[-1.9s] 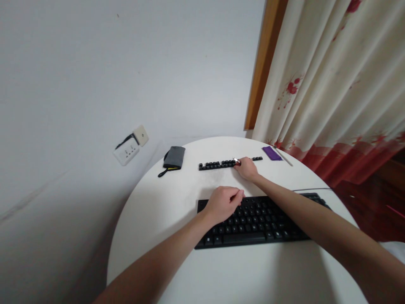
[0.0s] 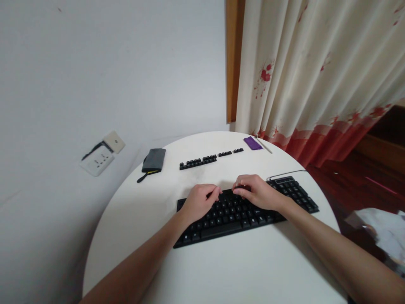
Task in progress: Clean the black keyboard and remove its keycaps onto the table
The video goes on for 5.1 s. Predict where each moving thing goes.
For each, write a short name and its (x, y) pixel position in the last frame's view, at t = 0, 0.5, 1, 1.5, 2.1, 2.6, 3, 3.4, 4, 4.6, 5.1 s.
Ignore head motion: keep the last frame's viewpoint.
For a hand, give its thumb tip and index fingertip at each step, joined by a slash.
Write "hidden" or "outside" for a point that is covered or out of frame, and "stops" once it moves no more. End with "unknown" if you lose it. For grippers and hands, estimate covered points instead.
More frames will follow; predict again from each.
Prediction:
wire keycap puller with black handle: (240, 185) (237, 176) (245, 170) (235, 182) (236, 181) (236, 180) (236, 178) (235, 180) (238, 176) (234, 190) (238, 166)
black keycap: hidden hidden hidden hidden hidden hidden (226, 198) (224, 192) (221, 187) (224, 190) (229, 168)
left hand: (219, 189)/(218, 201) (220, 190)/(218, 202) (224, 193)/(224, 187) (226, 198)/(224, 193) (222, 194)/(225, 191) (224, 196)/(228, 193) (225, 198)/(228, 197) (223, 195)/(224, 192) (220, 191)/(223, 186) (224, 195)/(224, 190) (209, 180)/(216, 183)
right hand: (233, 191)/(235, 195) (233, 181)/(238, 192) (238, 173)/(238, 183) (228, 188)/(230, 193) (228, 185)/(228, 191) (229, 185)/(231, 193) (228, 182)/(229, 192) (228, 185)/(228, 193) (234, 180)/(230, 180) (227, 194)/(224, 192) (231, 171)/(231, 170)

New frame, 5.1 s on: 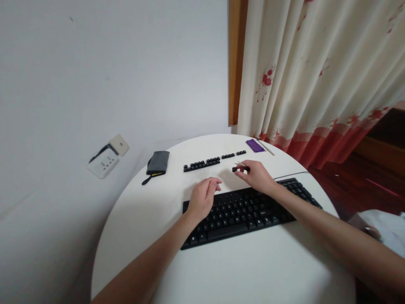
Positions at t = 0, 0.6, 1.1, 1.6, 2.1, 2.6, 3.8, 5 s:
wire keycap puller with black handle: (242, 168) (229, 164) (226, 160) (225, 159) (225, 159) (252, 156) (247, 180) (242, 184)
black keycap: (234, 170) (226, 166) (222, 163) stops
left hand: (215, 182)/(222, 185) (216, 182)/(221, 192) (216, 181)/(220, 193) (216, 182)/(221, 192) (215, 181)/(221, 192) (217, 182)/(222, 193) (220, 183)/(223, 193) (229, 195)/(229, 191)
right hand: (236, 173)/(236, 172) (228, 168)/(230, 169) (226, 165)/(226, 165) (225, 163)/(225, 163) (225, 163)/(224, 162) (248, 149)/(243, 152) (240, 186)/(246, 194) (232, 187)/(229, 189)

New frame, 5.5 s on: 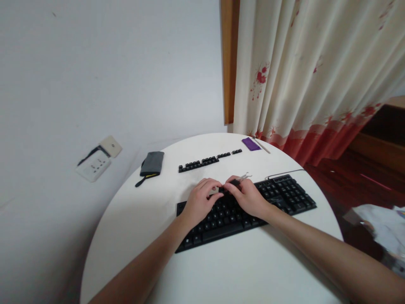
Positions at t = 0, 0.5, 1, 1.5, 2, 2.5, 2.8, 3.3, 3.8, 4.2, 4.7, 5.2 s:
wire keycap puller with black handle: (236, 182) (236, 180) (236, 179) (235, 179) (235, 180) (238, 177) (232, 188) (243, 159) (230, 159) (230, 158) (226, 156) (225, 156)
black keycap: hidden hidden hidden (229, 200) (227, 199) (222, 189) (222, 189) (235, 163) (225, 165) (225, 162) (221, 160) (220, 160)
left hand: (222, 193)/(222, 189) (224, 196)/(226, 191) (226, 199)/(228, 195) (228, 201)/(228, 198) (227, 201)/(228, 198) (223, 193)/(223, 190) (224, 194)/(222, 188) (209, 182)/(215, 186) (210, 183)/(215, 190) stops
right hand: (226, 184)/(224, 190) (227, 183)/(227, 191) (226, 181)/(228, 194) (226, 181)/(226, 184) (227, 182)/(226, 186) (233, 178)/(228, 180) (227, 192)/(223, 192) (238, 165)/(238, 164) (228, 166)/(228, 164) (227, 165)/(229, 164) (224, 162)/(224, 161) (224, 162)/(223, 161)

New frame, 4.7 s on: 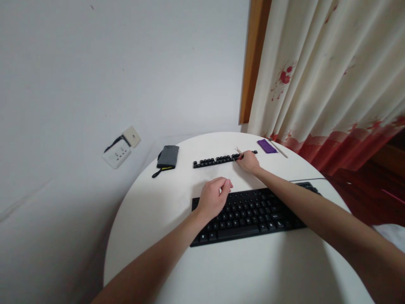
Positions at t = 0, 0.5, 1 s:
wire keycap puller with black handle: (240, 155) (240, 156) (252, 146)
right hand: (238, 161)/(239, 161) (238, 161)/(238, 160) (249, 151)/(246, 149)

